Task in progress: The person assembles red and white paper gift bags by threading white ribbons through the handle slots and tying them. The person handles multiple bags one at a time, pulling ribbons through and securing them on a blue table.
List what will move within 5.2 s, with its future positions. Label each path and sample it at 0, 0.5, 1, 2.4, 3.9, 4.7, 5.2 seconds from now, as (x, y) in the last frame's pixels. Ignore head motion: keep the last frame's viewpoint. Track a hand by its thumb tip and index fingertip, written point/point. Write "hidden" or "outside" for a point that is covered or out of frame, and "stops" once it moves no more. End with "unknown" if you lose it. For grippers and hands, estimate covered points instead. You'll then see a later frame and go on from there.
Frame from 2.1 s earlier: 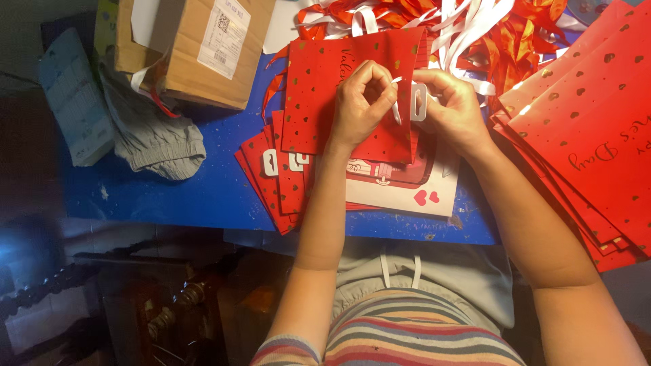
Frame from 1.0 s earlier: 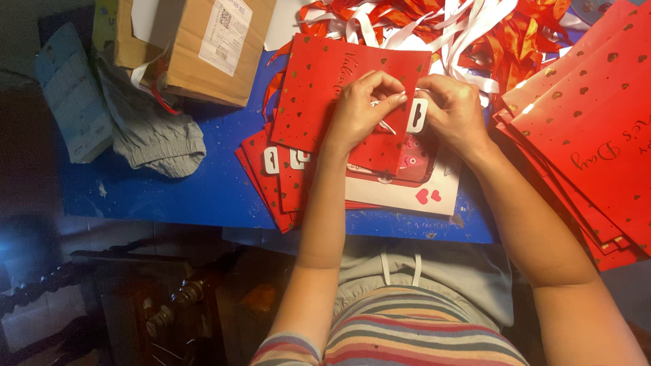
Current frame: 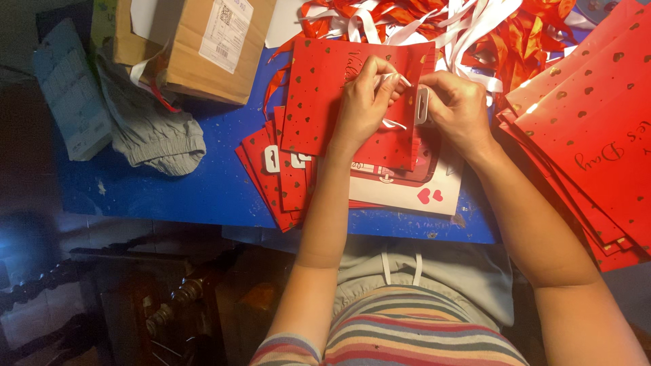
left hand: (400, 77)/(396, 76) (401, 75)/(397, 72) (400, 75)/(395, 76) (404, 77)/(398, 79) (411, 90)/(411, 73) (408, 86)/(399, 84) (404, 85)/(399, 82)

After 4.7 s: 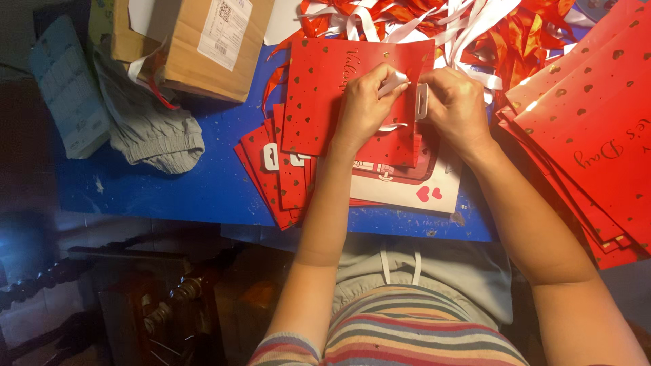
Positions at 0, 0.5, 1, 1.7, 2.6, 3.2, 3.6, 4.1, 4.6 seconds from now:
red Valentine's gift bag with gold hearts: (355, 101) (356, 101) (356, 102) (345, 95) (348, 95) (346, 93) (346, 93) stops
white ribbon handle of the red bag: (390, 84) (390, 85) (383, 120) (358, 61) (361, 60) (363, 63) (366, 64) (370, 58) (371, 60)
left hand: (406, 84)/(397, 83) (402, 83)/(397, 80) (392, 73)/(384, 58) (402, 92)/(388, 91) (408, 101)/(394, 98) (416, 88)/(395, 98) (413, 97)/(396, 99) stops
right hand: (426, 88)/(424, 80) (420, 89)/(426, 79) (427, 81)/(430, 56) (422, 93)/(415, 79) (420, 94)/(421, 83) (422, 92)/(420, 84) (424, 90)/(424, 86) (426, 93)/(425, 83) (426, 91)/(434, 82)

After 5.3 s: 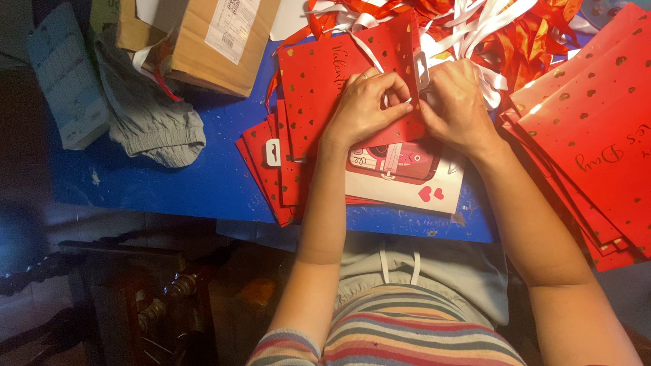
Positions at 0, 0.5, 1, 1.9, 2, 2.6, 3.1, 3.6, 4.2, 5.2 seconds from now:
white ribbon handle of the red bag: (376, 63) (376, 63) (376, 66) (372, 67) (364, 72) (398, 89) (392, 103) (402, 103) (397, 105) (402, 101)
left hand: (411, 108)/(402, 99) (411, 102)/(404, 100) (411, 101)/(404, 98) (412, 101)/(402, 98) (412, 100)/(401, 98) (392, 84)/(394, 83) (372, 82)/(378, 69) (412, 105)/(399, 103) (411, 105)/(402, 102) (405, 107)/(402, 99)
right hand: (424, 101)/(429, 85) (427, 103)/(431, 84) (428, 102)/(431, 87) (426, 104)/(430, 94) (428, 103)/(433, 91) (420, 99)/(426, 92) (421, 98)/(426, 91) (429, 100)/(429, 93) (426, 103)/(436, 94) (430, 95)/(443, 84)

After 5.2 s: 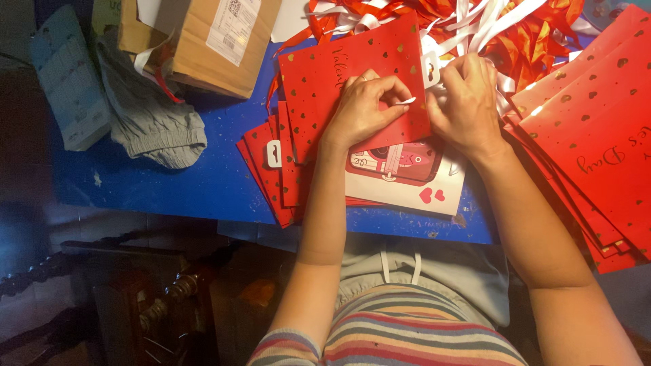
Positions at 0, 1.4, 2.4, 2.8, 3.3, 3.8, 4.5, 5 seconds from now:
red Valentine's gift bag with gold hearts: (355, 89) (355, 87) (352, 90) (353, 84) (353, 89) (449, 99) (587, 122) (587, 122)
white ribbon handle of the red bag: (404, 102) hidden (427, 97) (436, 98) (438, 98) hidden hidden hidden
white "Packed with Love" gift bag: (394, 163) (394, 163) (394, 163) (394, 163) (394, 163) (394, 163) (400, 160) (365, 135)
left hand: (407, 108)/(404, 101) (415, 102)/(404, 99) (408, 95)/(393, 81) (406, 83)/(389, 72) (395, 105)/(381, 94) (506, 192)/(513, 175) (450, 169)/(456, 145) (418, 146)/(399, 103)
right hand: (432, 96)/(445, 85) (426, 99)/(424, 91) (442, 79)/(436, 74) (456, 73)/(439, 64) (461, 56)/(492, 5) (564, 147)/(576, 108) (464, 186)/(467, 169) (479, 130)/(478, 114)

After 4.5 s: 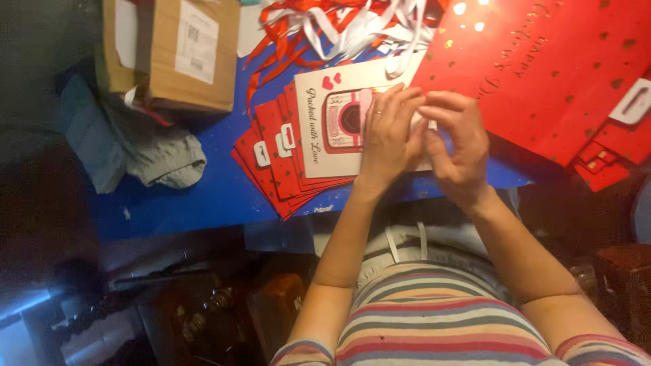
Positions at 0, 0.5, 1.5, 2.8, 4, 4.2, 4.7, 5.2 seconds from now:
white "Packed with Love" gift bag: (362, 118) (335, 109) (332, 88) (321, 86) (320, 86) (318, 86) (315, 86) (322, 88)
white ribbon handle of the white bag: hidden (394, 93) hidden (363, 77) (367, 71) (357, 69) (344, 69) (350, 76)
left hand: (426, 123)/(423, 97) (392, 110)/(363, 74) (374, 57)/(364, 66) (356, 61)/(347, 69) (359, 59)/(350, 54) (353, 63)/(350, 47) (354, 63)/(349, 51) (343, 54)/(340, 55)
right hand: (434, 130)/(431, 112) (439, 75)/(433, 60) (380, 52)/(371, 38) (372, 59)/(373, 59) (374, 59)/(370, 53) (372, 64)/(366, 54) (373, 67)/(365, 52) (373, 59)/(368, 54)

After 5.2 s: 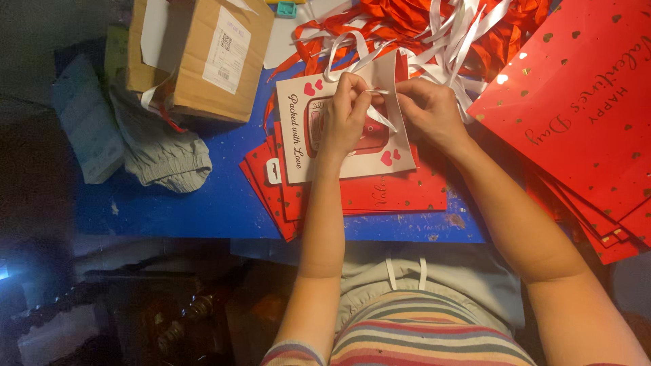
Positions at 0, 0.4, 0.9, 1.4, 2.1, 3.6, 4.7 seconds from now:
white ribbon handle of the white bag: (374, 112) (373, 111) (375, 117) (372, 121) (373, 127) (380, 123) (383, 126)
left hand: (371, 90)/(367, 89) (383, 95)/(378, 91) (382, 91)/(377, 89) (383, 92)/(379, 89) (385, 94)/(379, 94) (387, 89)/(382, 87) (393, 93)/(388, 87)
right hand: (398, 98)/(393, 91) (399, 98)/(395, 90) (400, 98)/(395, 91) (398, 99)/(395, 90) (401, 98)/(397, 90) (409, 86)/(408, 86) (405, 92)/(409, 86)

